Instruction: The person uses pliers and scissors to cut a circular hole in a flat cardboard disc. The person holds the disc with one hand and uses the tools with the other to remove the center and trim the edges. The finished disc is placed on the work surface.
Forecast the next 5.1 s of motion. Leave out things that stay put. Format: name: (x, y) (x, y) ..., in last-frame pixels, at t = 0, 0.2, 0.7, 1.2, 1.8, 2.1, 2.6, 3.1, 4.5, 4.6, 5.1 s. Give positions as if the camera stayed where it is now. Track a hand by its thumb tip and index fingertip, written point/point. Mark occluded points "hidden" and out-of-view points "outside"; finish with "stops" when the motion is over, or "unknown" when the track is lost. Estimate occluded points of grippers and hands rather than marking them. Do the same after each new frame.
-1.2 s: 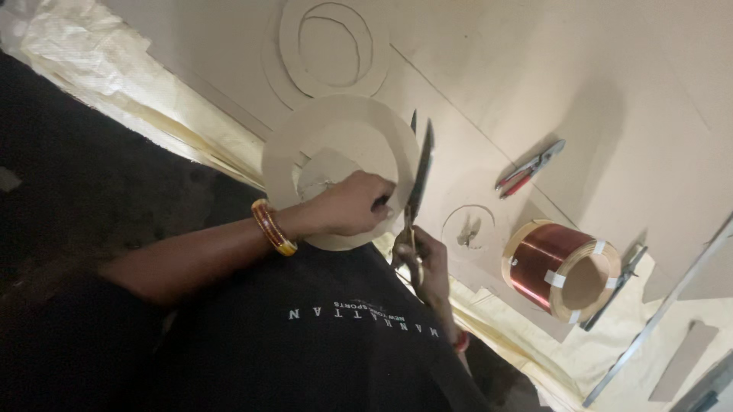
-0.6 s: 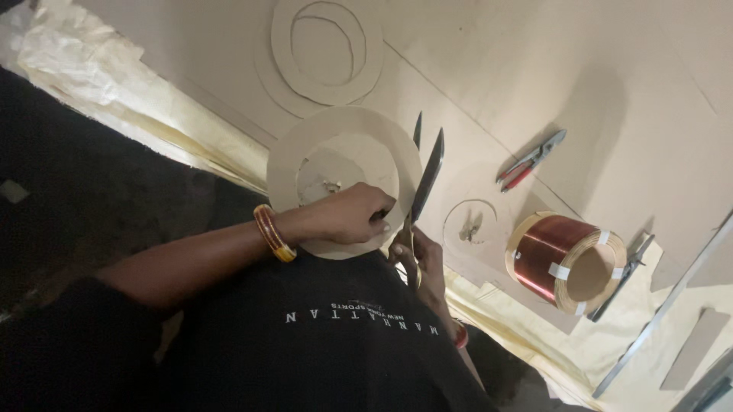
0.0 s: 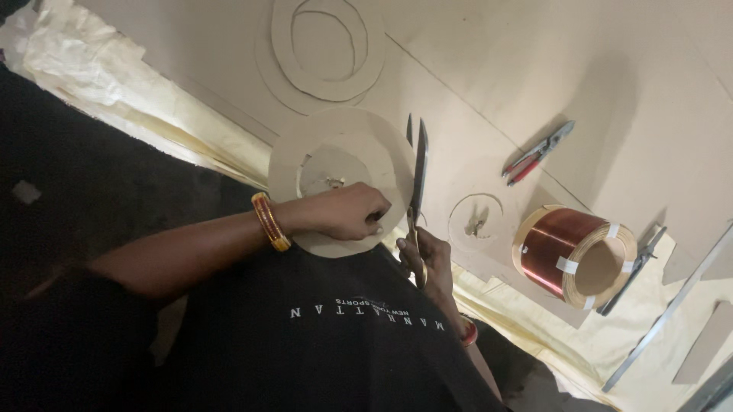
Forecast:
wide cardboard ring: (341, 182) (344, 185) (342, 167) (348, 171) (344, 176) (346, 181) (338, 169) (343, 182) (324, 141) (311, 71) (315, 67)
brass-handled scissors: (413, 213) (415, 213) (413, 207) (413, 217) (413, 212) (414, 215) (409, 205) (412, 212) (433, 178) (442, 167) (451, 146)
stack of cardboard rings: (326, 48) (326, 48) (326, 48) (326, 48) (326, 48) (326, 48) (326, 48) (326, 48) (326, 48) (326, 48) (328, 67)
left hand: (378, 229)/(368, 222) (376, 235)/(363, 225) (406, 178)/(398, 181) (412, 193)/(406, 192) (406, 209)/(390, 203) (403, 215)/(389, 203) (404, 176)/(393, 187) (410, 188)/(399, 199) (381, 123)/(371, 140) (366, 72)/(357, 82) (342, 125)/(336, 88)
right hand: (399, 239)/(403, 253) (401, 239)/(405, 243) (397, 235)/(402, 251) (392, 241)/(396, 250) (396, 237)/(405, 239) (395, 239)/(402, 248) (393, 243)/(399, 250) (394, 240)/(397, 241) (414, 210)/(407, 224) (425, 192)/(420, 207) (435, 167)/(434, 181)

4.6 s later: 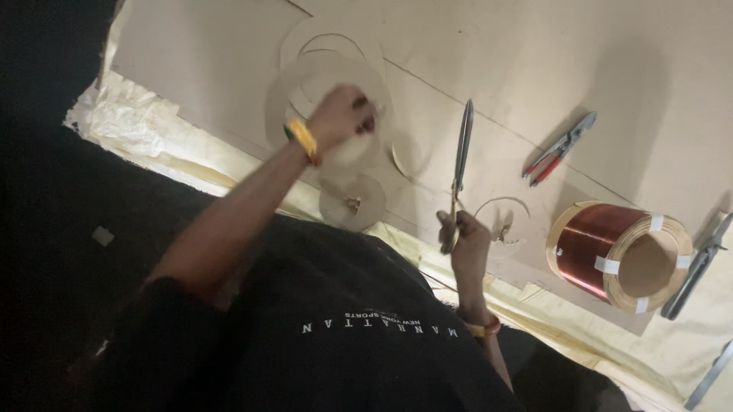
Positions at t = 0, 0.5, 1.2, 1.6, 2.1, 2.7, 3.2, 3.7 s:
wide cardboard ring: (326, 112) (332, 107) (335, 90) (351, 195) (488, 204) (603, 256) (598, 238) (340, 288)
brass-handled scissors: (458, 187) (466, 165) (479, 114) stops
stack of cardboard rings: (330, 66) (352, 100) (426, 134) (456, 256) outside outside outside (392, 318)
copper wire coil: (619, 256) (619, 256) (619, 256) (619, 256) (619, 256) (619, 256) (565, 250) (317, 338)
large dark metal snips: (699, 267) (699, 267) (699, 267) (699, 267) (699, 267) (699, 267) outside (483, 126)
small cardboard disc: (352, 203) (352, 203) (425, 241) outside outside hidden hidden hidden
cardboard scraps: (503, 225) (503, 225) (503, 225) (503, 225) (498, 298) hidden hidden hidden
left hand: (376, 107)/(369, 116) (360, 156)/(352, 123) (333, 100)/(336, 96) (345, 217)/(346, 201) (468, 239)/(477, 218) (550, 306)/(569, 278) (574, 301)/(573, 267) (315, 333)/(284, 314)
right hand: (443, 213)/(441, 227) (451, 188)/(452, 201) (339, 226)/(337, 192) (493, 284)/(503, 275) (468, 320)/(473, 311) (708, 304)/(726, 312) (649, 262)/(659, 268) (468, 145)/(493, 141)

